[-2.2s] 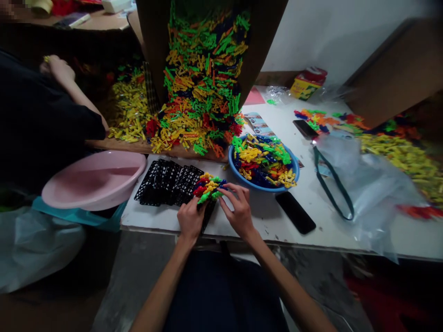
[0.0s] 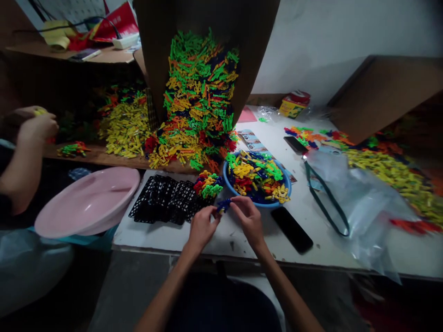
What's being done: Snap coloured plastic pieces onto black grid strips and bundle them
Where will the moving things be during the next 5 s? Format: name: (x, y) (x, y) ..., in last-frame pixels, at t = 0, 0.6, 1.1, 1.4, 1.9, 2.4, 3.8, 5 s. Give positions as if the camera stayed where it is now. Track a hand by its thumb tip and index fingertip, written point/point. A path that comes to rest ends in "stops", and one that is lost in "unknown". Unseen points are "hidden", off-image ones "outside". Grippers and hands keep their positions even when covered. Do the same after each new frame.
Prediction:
black grid strip with coloured pieces: (206, 195) (207, 193) (206, 192) (205, 193) (204, 194) (204, 194) (203, 197) (209, 207)
dark blue plastic piece: (223, 205) (211, 196) (213, 194) (213, 194) (213, 194) (213, 194) hidden hidden
orange plastic piece: hidden hidden hidden hidden (229, 191) (193, 207) (201, 188) (204, 197)
left hand: (220, 214)/(220, 212) (210, 203)/(207, 206) (207, 205)/(208, 208) (210, 210)/(208, 207) (230, 213)/(228, 206) (203, 218)/(203, 215) (197, 198)/(197, 196) (198, 216)/(195, 205)
right hand: (231, 204)/(231, 200) (219, 198)/(216, 192) (217, 192)/(214, 189) (255, 184)/(251, 180) (245, 204)/(245, 201) (203, 218)/(200, 221) (209, 189)/(207, 189) (265, 167)/(263, 161)

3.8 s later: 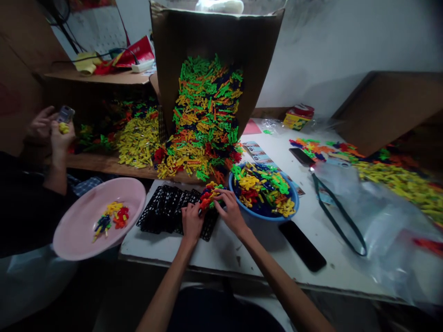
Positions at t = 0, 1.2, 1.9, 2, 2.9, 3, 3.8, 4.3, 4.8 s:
black grid strip with coloured pieces: (210, 208) (216, 219) (216, 219) (216, 219) (217, 220) (216, 220) (216, 214) stops
orange plastic piece: (208, 199) (212, 209) stops
dark blue plastic piece with yellow stem: hidden hidden (231, 224) (233, 232) (214, 219) (213, 219) (211, 217) stops
left hand: (204, 209)/(203, 207) (205, 228)/(201, 217) (226, 242)/(227, 233) (226, 249)/(224, 234) (213, 225)/(213, 225) (213, 223)/(212, 224) (210, 221)/(211, 219) (213, 223)/(212, 225) (210, 223)/(209, 224)
right hand: (216, 201)/(214, 200) (272, 180)/(269, 174) (235, 256)/(224, 245) (237, 252)/(228, 246) (229, 217)/(223, 210) stops

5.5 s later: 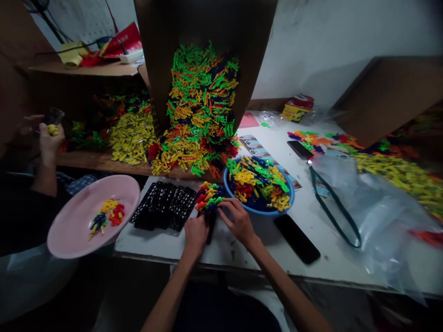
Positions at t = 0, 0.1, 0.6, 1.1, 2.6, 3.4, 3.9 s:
black grid strip with coloured pieces: (208, 209) (208, 210) (207, 208) (203, 212) (205, 213) (202, 212) (201, 216)
left hand: (205, 218)/(204, 220) (204, 218)/(204, 221) (206, 215)/(204, 215) (203, 220)/(200, 219) (207, 225)/(204, 222) (204, 225)/(205, 224) (207, 245)/(210, 242)
right hand: (221, 209)/(217, 206) (218, 209)/(214, 203) (211, 206)/(209, 203) (266, 180)/(264, 176) (217, 224)/(213, 222) (221, 210)/(217, 207) (261, 197)/(260, 196)

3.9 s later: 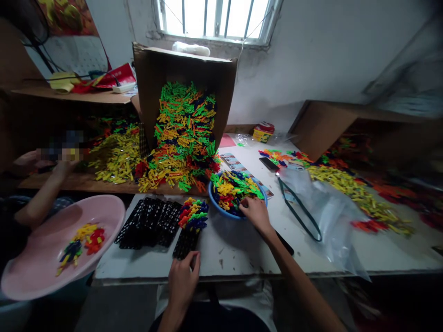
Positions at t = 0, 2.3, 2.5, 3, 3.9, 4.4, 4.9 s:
dark blue plastic piece: hidden (185, 232) (174, 232) (181, 231) (181, 229) (183, 226) (184, 225)
left hand: (196, 256)/(199, 254) (171, 214)/(167, 208) (180, 238)/(177, 240) (181, 235)/(182, 232) (181, 235)/(183, 232) (178, 236)/(180, 232) (176, 239)/(180, 233)
right hand: (241, 205)/(241, 204) (198, 222)/(192, 219) (202, 215)/(196, 212) (196, 222)/(191, 220) (197, 223)/(194, 222) (187, 224)/(185, 220) (196, 214)/(194, 211)

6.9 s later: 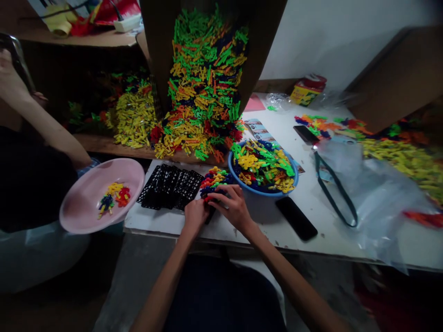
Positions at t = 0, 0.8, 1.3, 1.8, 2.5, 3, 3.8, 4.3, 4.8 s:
red plastic piece: hidden hidden (262, 187) (226, 213) (219, 208) (215, 207) (219, 200) stops
yellow plastic piece: hidden hidden hidden hidden hidden hidden hidden (222, 220) (202, 205)
left hand: (209, 203)/(205, 206) (208, 207)/(205, 206) (224, 221)/(219, 204) (216, 217)/(218, 213) (214, 211)/(214, 210) (213, 210)/(212, 209) (216, 217)/(215, 212) (216, 225)/(218, 218) (199, 211)/(201, 208)
right hand: (212, 201)/(209, 196) (250, 175)/(255, 178) (269, 183)/(273, 182) (228, 210)/(233, 213) (224, 208)/(223, 204) (218, 204)/(217, 203) (259, 180)/(262, 186) (230, 217)/(228, 214) (202, 202)/(198, 198)

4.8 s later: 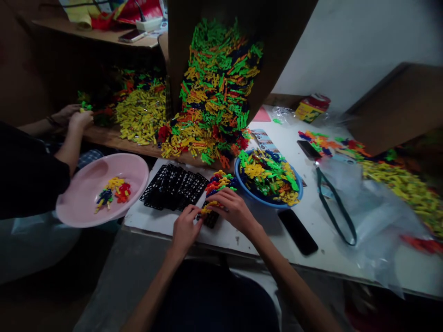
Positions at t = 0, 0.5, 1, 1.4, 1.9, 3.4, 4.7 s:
yellow plastic piece: (208, 208) (208, 202) (207, 200) (205, 199) (207, 201) (214, 204) (214, 204)
left hand: (203, 215)/(205, 212) (204, 205)/(205, 205) (206, 206)/(204, 206) (206, 204)/(205, 204) (206, 205)/(207, 204) (206, 222)/(206, 215) (225, 227)/(226, 225)
right hand: (210, 206)/(207, 202) (219, 199)/(213, 195) (220, 200)/(213, 194) (215, 201)/(209, 194) (217, 203)/(209, 195) (263, 188)/(272, 191) (235, 228)/(225, 221)

